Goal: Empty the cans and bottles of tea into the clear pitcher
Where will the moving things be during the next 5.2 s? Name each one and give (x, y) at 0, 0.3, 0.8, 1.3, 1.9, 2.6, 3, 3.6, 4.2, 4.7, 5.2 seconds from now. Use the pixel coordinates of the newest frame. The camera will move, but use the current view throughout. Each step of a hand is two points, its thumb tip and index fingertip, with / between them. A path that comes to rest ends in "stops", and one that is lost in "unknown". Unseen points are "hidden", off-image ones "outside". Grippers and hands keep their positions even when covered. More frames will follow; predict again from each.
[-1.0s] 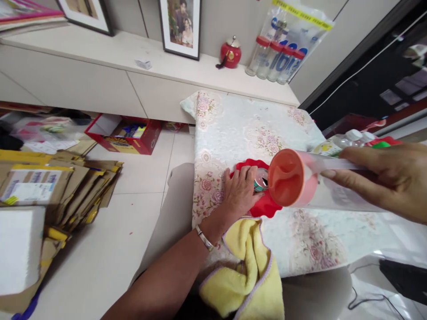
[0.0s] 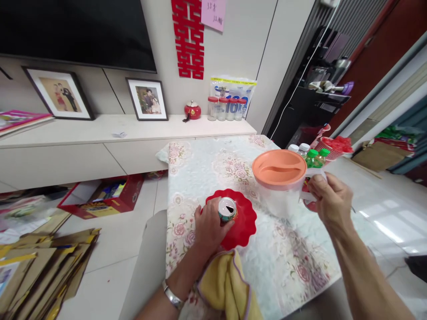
clear pitcher with orange lid: (271, 187) (278, 182) (281, 183) stops
yellow cloth: (228, 286) (228, 286) (228, 286) (216, 292) (251, 298) (244, 301) (246, 297) (242, 296) (246, 294) (246, 299) (246, 290)
left hand: (227, 218)/(221, 199) (228, 218)/(221, 200) (231, 220)/(221, 200) (231, 220)/(225, 197) (230, 228)/(224, 205) (229, 226)/(226, 205) (230, 227)/(226, 206) (229, 226)/(226, 207) (231, 228)/(226, 206) (231, 227)/(225, 206) (235, 227)/(225, 206)

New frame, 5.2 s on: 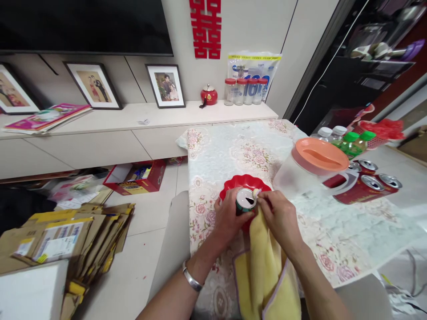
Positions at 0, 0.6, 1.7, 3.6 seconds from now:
green drink can: (245, 204) (244, 205) (253, 215) (261, 234)
yellow cloth: (265, 268) (258, 274) (258, 279) (262, 293)
left hand: (254, 211)/(244, 190) (248, 215)/(243, 192) (265, 231)/(250, 194) (274, 243)/(259, 212)
right hand: (259, 198)/(256, 199) (255, 206)/(253, 205) (273, 220)/(269, 219) (270, 214)/(253, 222)

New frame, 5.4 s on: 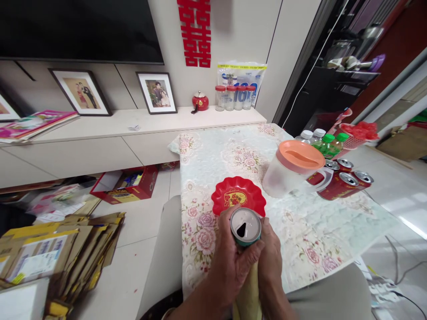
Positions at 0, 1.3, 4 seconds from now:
left hand: (260, 239)/(242, 211) (264, 252)/(247, 211) (257, 248)/(242, 213)
right hand: (265, 215)/(246, 213) (263, 216)/(246, 222) unknown

